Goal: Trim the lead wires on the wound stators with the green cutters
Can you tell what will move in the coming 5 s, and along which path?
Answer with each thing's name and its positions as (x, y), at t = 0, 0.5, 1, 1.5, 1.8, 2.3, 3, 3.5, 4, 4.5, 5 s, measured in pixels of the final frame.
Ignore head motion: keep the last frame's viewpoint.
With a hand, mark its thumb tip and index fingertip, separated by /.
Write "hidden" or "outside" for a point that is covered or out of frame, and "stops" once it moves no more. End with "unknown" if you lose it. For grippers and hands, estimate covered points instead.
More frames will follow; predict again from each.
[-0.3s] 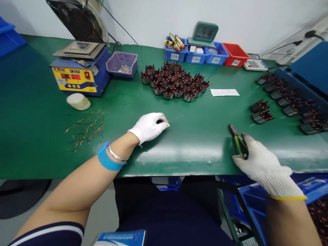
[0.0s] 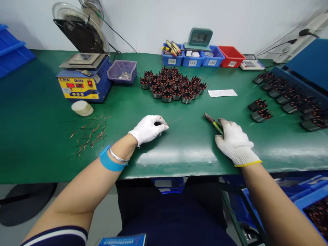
green-handled cutters: (216, 125) (200, 126) (182, 139) (181, 140) (183, 141) (181, 139) (188, 143) (188, 143) (203, 137) (219, 130) (219, 130)
copper-wound stator: (158, 124) (158, 124) (159, 124) (159, 125) (158, 123) (150, 132) (262, 107) (250, 115) stops
copper-wound stator: (167, 96) (167, 96) (167, 96) (167, 96) (167, 96) (167, 96) (167, 96) (164, 94) (163, 113) (163, 128) (169, 134)
left hand: (168, 127)/(166, 129) (168, 127)/(166, 128) (167, 127)/(166, 128) (166, 128)/(166, 128) (166, 127)/(162, 125) (151, 100)/(151, 110) (154, 103)/(151, 109) (140, 96)/(141, 98) (166, 122)/(153, 100) (164, 137)/(163, 104) (171, 142)/(166, 106)
right hand: (218, 134)/(220, 121) (197, 135)/(190, 119) (180, 148)/(170, 137) (178, 149)/(171, 140) (179, 149)/(174, 144) (174, 145)/(178, 128) (226, 116)/(243, 107) (158, 107)/(159, 90) (179, 149)/(175, 131) (177, 125)/(175, 112) (177, 142)/(176, 138)

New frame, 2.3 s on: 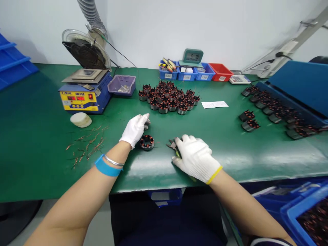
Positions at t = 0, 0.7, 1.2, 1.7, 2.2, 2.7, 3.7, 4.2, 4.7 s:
green-handled cutters: (177, 150) (183, 154) (183, 154) (199, 148) (217, 142) stops
copper-wound stator: (147, 143) (249, 119) (241, 125) stops
copper-wound stator: (163, 108) (163, 108) (161, 106) (160, 124) (160, 138) (166, 144) (162, 140) (163, 140) (165, 140)
left hand: (149, 113)/(149, 121) (151, 115)/(149, 120) (138, 109)/(139, 111) (163, 132)/(150, 112) (160, 147)/(160, 116) (168, 152)/(163, 118) (167, 149)/(161, 118) (167, 150)/(163, 116) (168, 150)/(164, 117)
right hand: (171, 156)/(174, 138) (219, 126)/(233, 118) (156, 119)/(156, 103) (175, 159)/(171, 142) (174, 136)/(172, 123) (174, 152)/(172, 148) (175, 133)/(179, 137) (169, 132)/(168, 132) (168, 132)/(170, 135)

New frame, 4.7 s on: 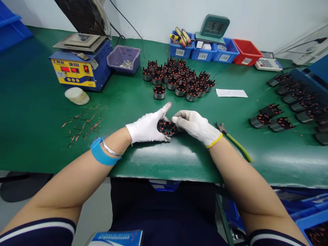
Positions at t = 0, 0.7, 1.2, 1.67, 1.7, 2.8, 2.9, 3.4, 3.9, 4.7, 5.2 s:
copper-wound stator: (168, 128) (167, 129) (165, 127) (167, 131) (167, 131) (170, 131) (169, 132) (168, 132) (169, 132) (172, 121) (174, 129)
left hand: (169, 139)/(170, 102) (168, 139)/(170, 103) (174, 132)/(172, 123) (155, 112)/(154, 106) (160, 115)/(159, 106) (172, 134)/(174, 130) (172, 135)/(174, 130) (170, 136)/(174, 132) (172, 135)/(173, 132) (178, 129)/(175, 118) (163, 104)/(168, 128)
right hand: (173, 119)/(174, 123) (172, 139)/(173, 119) (177, 135)/(175, 136) (178, 136)/(180, 140) (178, 135)/(180, 140) (179, 136)/(175, 135) (180, 137)/(175, 137) (181, 136)/(179, 135) (172, 134)/(176, 139) (182, 126)/(184, 128) (184, 127)/(186, 130)

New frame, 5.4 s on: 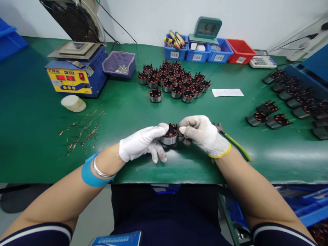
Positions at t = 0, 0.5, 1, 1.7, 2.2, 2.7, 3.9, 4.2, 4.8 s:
green-handled cutters: (228, 138) (228, 138) (228, 138) (228, 138) (228, 138) (228, 138) (207, 135) (183, 150) (179, 149)
copper-wound stator: (170, 135) (167, 137) (166, 133) (168, 134) (162, 130) (160, 132) (156, 128) stops
left hand: (175, 128)/(174, 134) (160, 115)/(161, 126) (157, 105)/(165, 120) (178, 143)/(165, 140) (174, 134)/(162, 133) (167, 139)/(168, 119) (164, 131)/(161, 135) (166, 130)/(162, 134) (164, 132)/(164, 134)
right hand: (178, 131)/(181, 133) (178, 134)/(179, 137) (178, 131)/(179, 135) (179, 134)/(176, 137) (177, 137)/(172, 114) (192, 127)/(187, 124) (209, 143)/(210, 126) (184, 160)/(174, 137) (176, 161)/(167, 146)

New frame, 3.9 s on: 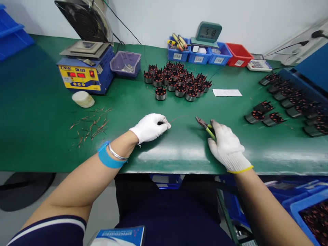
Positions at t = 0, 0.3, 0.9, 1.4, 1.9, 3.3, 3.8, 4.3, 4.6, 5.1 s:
green-handled cutters: (209, 130) (188, 141) (184, 140) (178, 139) (182, 140) (182, 140) (174, 147) (200, 131) (216, 121) (216, 121)
copper-wound stator: (254, 117) (254, 117) (254, 117) (254, 117) (254, 117) (276, 117) (271, 118) stops
copper-wound stator: (161, 123) (161, 122) (161, 123) (155, 129) (215, 115) (261, 104) (253, 105) stops
left hand: (170, 126)/(166, 130) (171, 125)/(167, 129) (169, 127)/(169, 129) (151, 92)/(153, 102) (155, 95)/(153, 103) (161, 99)/(158, 107) (166, 106)/(165, 100) (169, 123)/(152, 105) (171, 128)/(157, 108) (154, 108)/(141, 87)
right hand: (211, 138)/(211, 122) (190, 150)/(179, 131) (182, 151)/(172, 139) (171, 147)/(175, 126) (209, 119)/(216, 110) (230, 104)/(247, 98) (169, 140)/(169, 116) (184, 122)/(189, 104) (161, 104)/(164, 96) (157, 103)/(161, 104)

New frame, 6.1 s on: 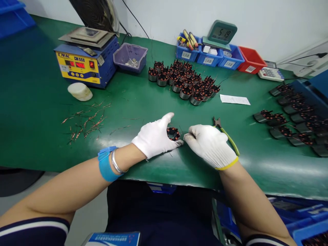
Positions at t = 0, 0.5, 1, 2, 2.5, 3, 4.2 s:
left hand: (182, 142)/(172, 113) (180, 141)/(173, 108) (181, 139)/(169, 105) (173, 144)/(171, 103) (177, 144)/(177, 130) (174, 142)/(173, 124) (177, 139)/(174, 125)
right hand: (188, 134)/(193, 142) (184, 139)/(184, 145) (182, 126)/(181, 128) (180, 138)/(175, 125) (187, 135)/(184, 134) (175, 140)/(178, 133) (184, 132)/(184, 130)

